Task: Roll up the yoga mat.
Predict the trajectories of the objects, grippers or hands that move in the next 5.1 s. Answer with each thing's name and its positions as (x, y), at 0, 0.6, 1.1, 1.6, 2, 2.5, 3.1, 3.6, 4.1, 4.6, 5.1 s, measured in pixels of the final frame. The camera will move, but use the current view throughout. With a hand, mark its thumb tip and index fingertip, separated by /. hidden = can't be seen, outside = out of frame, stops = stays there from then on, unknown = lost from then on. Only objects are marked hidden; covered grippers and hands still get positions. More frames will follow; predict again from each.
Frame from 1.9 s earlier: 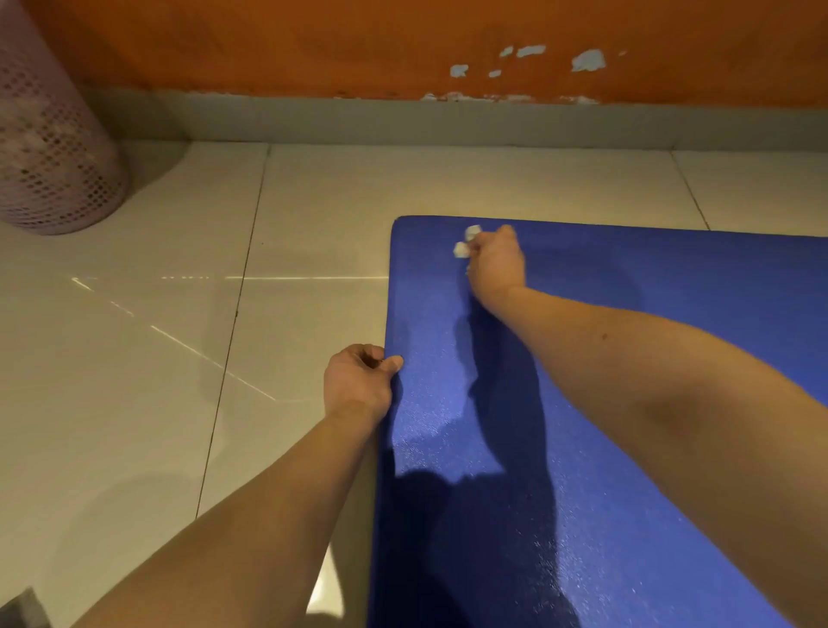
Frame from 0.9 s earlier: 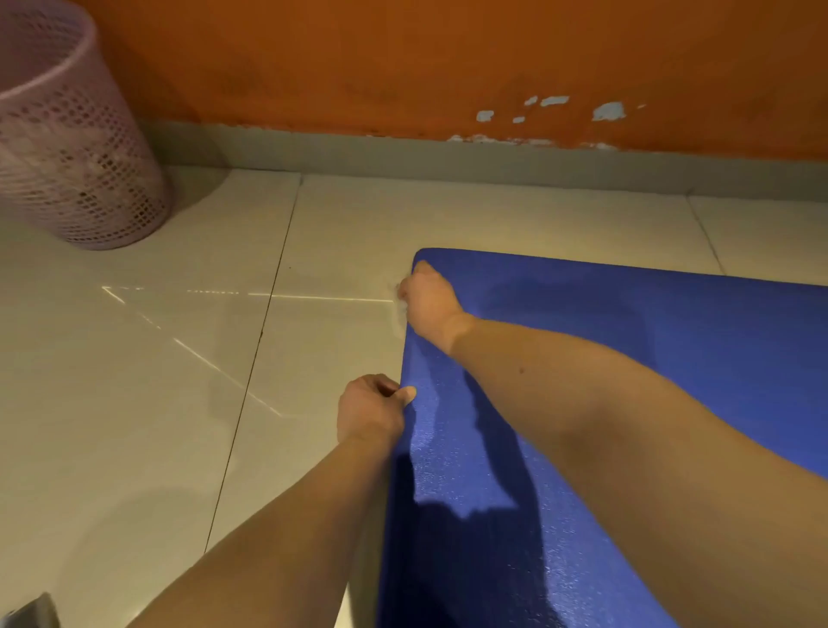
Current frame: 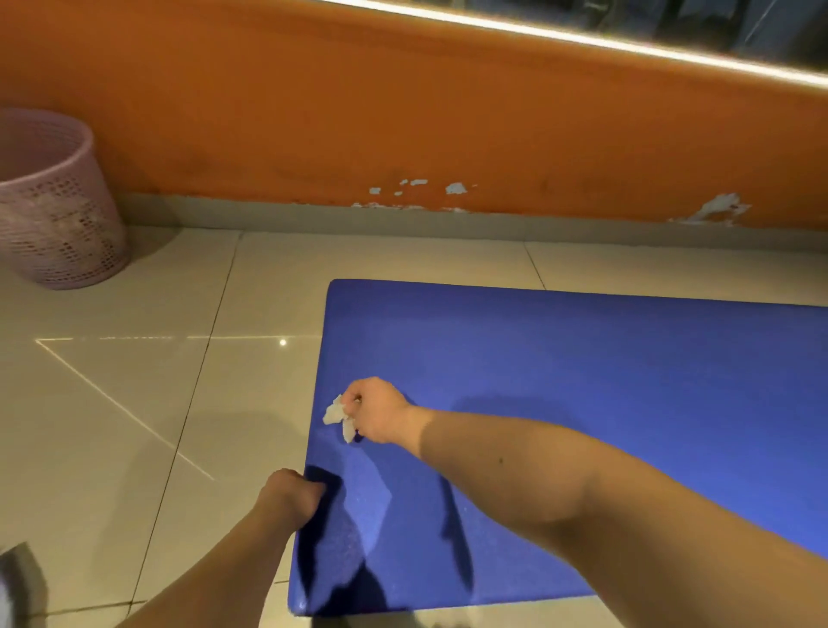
blue yoga mat: (608, 434) (609, 463) (623, 483) (670, 497) (665, 496) (666, 486) (664, 470) (624, 458) (553, 432) (529, 423) (521, 419)
crumpled white wet wipe: (342, 416) (336, 473) (339, 460) (328, 444) (356, 481) (356, 452) (350, 425) (341, 410) (323, 415) (324, 404) (335, 377)
left hand: (319, 488)/(311, 501) (304, 559)/(293, 565) (342, 570)/(314, 566) (421, 521)/(372, 507) (423, 522)/(379, 544) (425, 514)/(387, 542) (421, 505)/(393, 531) (409, 505)/(375, 530) (363, 461)/(346, 477) (360, 490)/(353, 487) (360, 484)/(339, 467)
right hand: (361, 410)/(354, 419) (353, 459)/(352, 471) (357, 446)/(362, 470) (351, 432)/(319, 439) (365, 452)/(339, 491) (373, 440)/(349, 464) (377, 417)/(349, 438) (378, 391)/(347, 417) (356, 399)/(327, 421) (349, 389)/(326, 413) (347, 362)/(333, 384)

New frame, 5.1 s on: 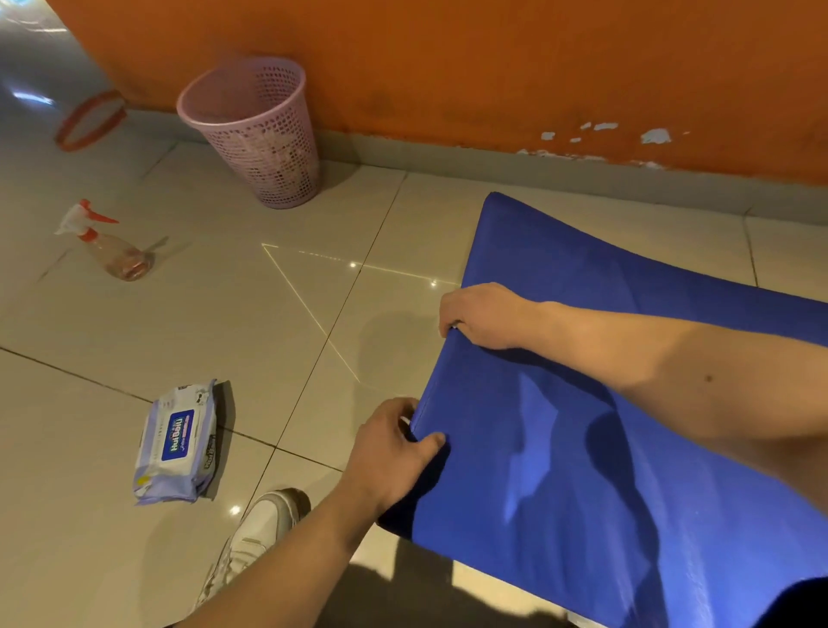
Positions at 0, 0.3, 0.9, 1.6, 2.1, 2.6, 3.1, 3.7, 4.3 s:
blue yoga mat: (640, 434) (651, 427) (646, 422) (632, 402) (627, 384) (628, 377) (628, 367) (635, 360) (636, 352)
crumpled white wet wipe: (449, 328) (451, 314) (446, 304) (456, 292) (462, 278) (466, 268) (486, 234) (488, 220) (523, 145)
left hand: (443, 432)/(429, 409) (463, 376)/(458, 377) (463, 377)/(459, 374) (462, 384)/(468, 371) (488, 316)/(482, 311) (477, 328)/(477, 324) (499, 303)/(495, 300) (496, 293)/(503, 289) (492, 290)/(499, 280)
right hand: (463, 316)/(445, 334) (480, 312)/(452, 322) (465, 297)/(456, 297) (459, 293)/(465, 312) (471, 265)/(479, 283) (469, 273)/(472, 293) (494, 214)/(507, 232) (501, 215)/(501, 240) (548, 122)/(537, 151)

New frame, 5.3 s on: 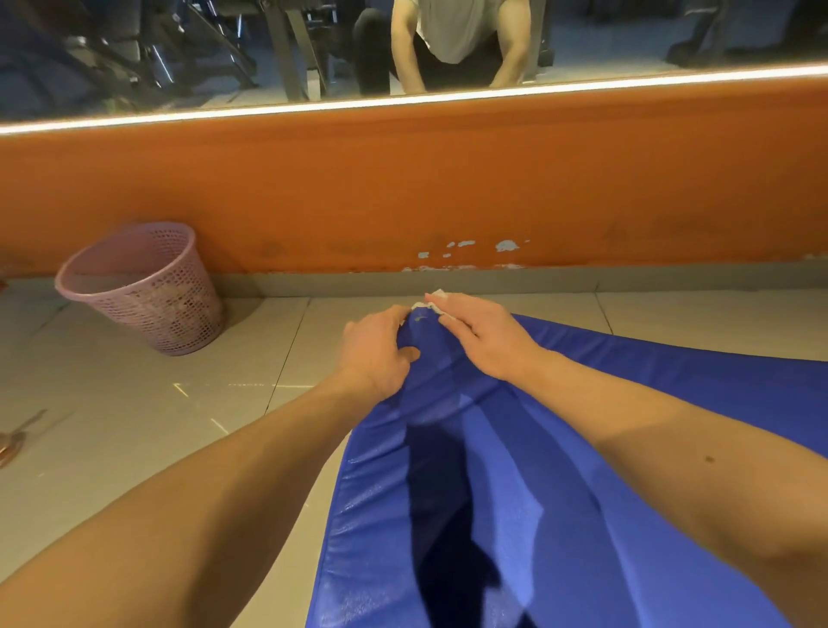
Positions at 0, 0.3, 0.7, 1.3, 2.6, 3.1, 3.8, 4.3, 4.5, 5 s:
blue yoga mat: (582, 486) (606, 505) (652, 546) (663, 579) (664, 525) (676, 521) (680, 506) (711, 507) (724, 516) (769, 533)
crumpled white wet wipe: (430, 302) (486, 305) (471, 309) (525, 324) (498, 353) (544, 341) (563, 340) (589, 344) (648, 345) (656, 358)
left hand: (415, 348)/(415, 321) (408, 354)/(410, 338) (436, 345)/(433, 338) (466, 343)/(443, 332) (479, 374)/(473, 363) (481, 377)/(483, 359) (441, 360)/(449, 341) (562, 354)/(550, 349) (571, 360)/(560, 357) (590, 380)/(584, 378)
right hand: (444, 318)/(428, 297) (501, 327)/(484, 303) (495, 346)/(470, 311) (534, 287)/(520, 277) (515, 361)/(482, 332) (565, 349)/(538, 324) (590, 345)/(560, 337) (608, 361)/(592, 360) (670, 360)/(637, 340) (676, 365)/(640, 342)

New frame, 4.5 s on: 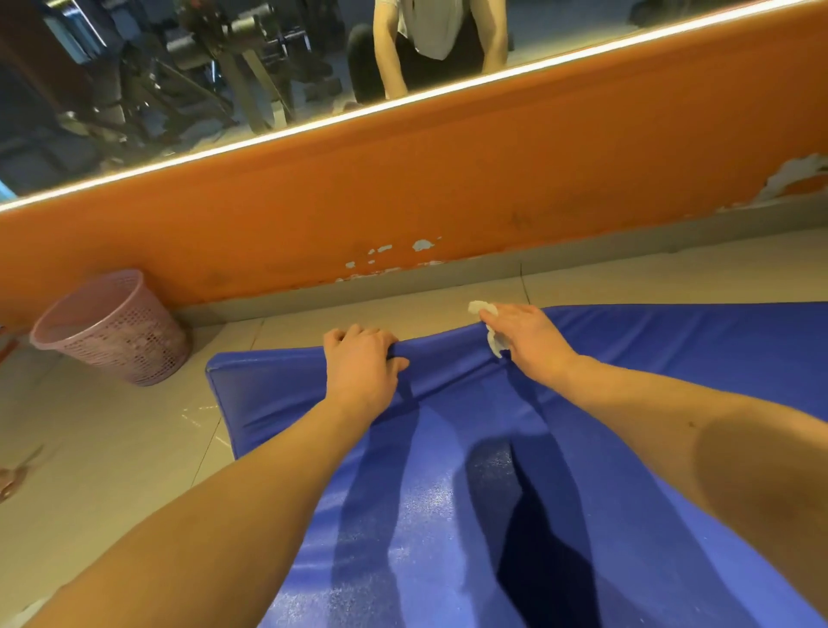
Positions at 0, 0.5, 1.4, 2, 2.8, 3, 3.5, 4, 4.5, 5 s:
blue yoga mat: (537, 473) (563, 483) (585, 522) (598, 535) (674, 507) (687, 511) (715, 522) (777, 554) (778, 545) (756, 538)
crumpled white wet wipe: (490, 325) (482, 336) (530, 342) (542, 355) (659, 335) (656, 347) (717, 327) (714, 361) (781, 337) (774, 357)
left hand: (401, 349)/(397, 347) (404, 365)/(400, 364) (482, 354)/(471, 355) (501, 365)/(491, 368) (481, 359)/(471, 348) (569, 365)/(541, 344) (619, 360)/(610, 363) (644, 371)/(639, 378) (620, 362)/(614, 360) (735, 362)/(728, 371)
right hand: (511, 336)/(482, 322) (501, 341)/(466, 324) (570, 368)/(519, 337) (590, 384)/(522, 345) (699, 340)/(656, 346) (689, 346)/(650, 344) (755, 340)/(704, 313) (729, 360)/(683, 348) outside/(786, 354) outside/(757, 356)

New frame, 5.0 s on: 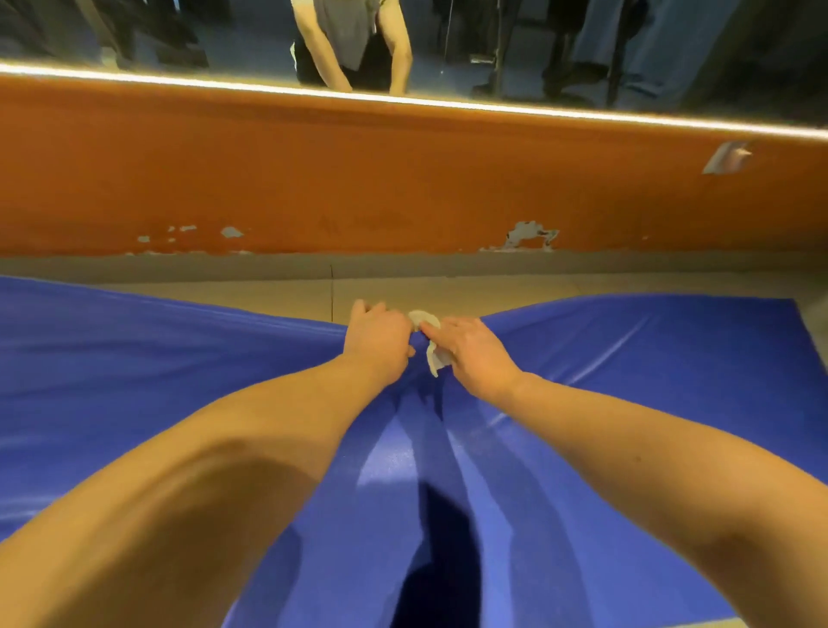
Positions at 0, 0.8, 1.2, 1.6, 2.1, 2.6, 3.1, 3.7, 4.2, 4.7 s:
blue yoga mat: (395, 466) (436, 461) (464, 457) (479, 454) (500, 452) (525, 455) (547, 467) (592, 472) (569, 463) (553, 451)
crumpled white wet wipe: (431, 339) (505, 331) (471, 338) (500, 325) (544, 324) (541, 339) (602, 328) (619, 335) (610, 341) (650, 315)
left hand: (405, 341)/(399, 347) (422, 341)/(418, 343) (417, 342)/(414, 342) (414, 338)/(415, 340) (415, 341)/(418, 342) (516, 349)/(505, 345) (529, 351)/(518, 351) (546, 352)/(541, 356) (556, 354)/(542, 343) (599, 341)/(591, 339)
right hand: (461, 351)/(422, 338) (518, 338)/(503, 333) (502, 346)/(455, 324) (522, 333)/(491, 319) (564, 326)/(541, 325) (559, 346)/(537, 321) (624, 334)/(598, 319) (635, 330)/(603, 316) (633, 347)/(612, 349) (669, 303)/(654, 292)

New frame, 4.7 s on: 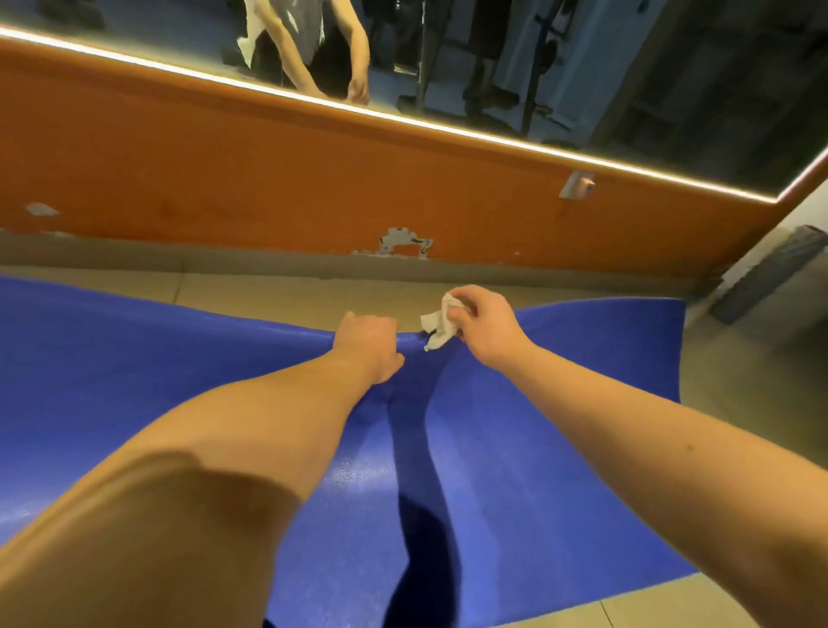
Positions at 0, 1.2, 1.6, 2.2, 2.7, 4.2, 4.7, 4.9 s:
blue yoga mat: (330, 460) (394, 460) (402, 463) (418, 451) (428, 451) (444, 444) (471, 442) (481, 449)
crumpled white wet wipe: (441, 322) (420, 331) (448, 338) (478, 324) (440, 333) (514, 320) (526, 331) (556, 325)
left hand: (394, 347)/(385, 344) (398, 354)/(384, 350) (400, 359)/(384, 355) (400, 350)/(388, 352) (400, 355)/(389, 354) (402, 352)/(387, 349) (498, 348)/(486, 343) (503, 351)/(493, 348)
right hand: (455, 311)/(447, 300) (424, 357)/(406, 323) (463, 350)/(447, 335) (516, 343)/(480, 315) (443, 348)/(429, 332) (530, 325)/(517, 321) (536, 337)/(533, 341) (574, 337)/(565, 325)

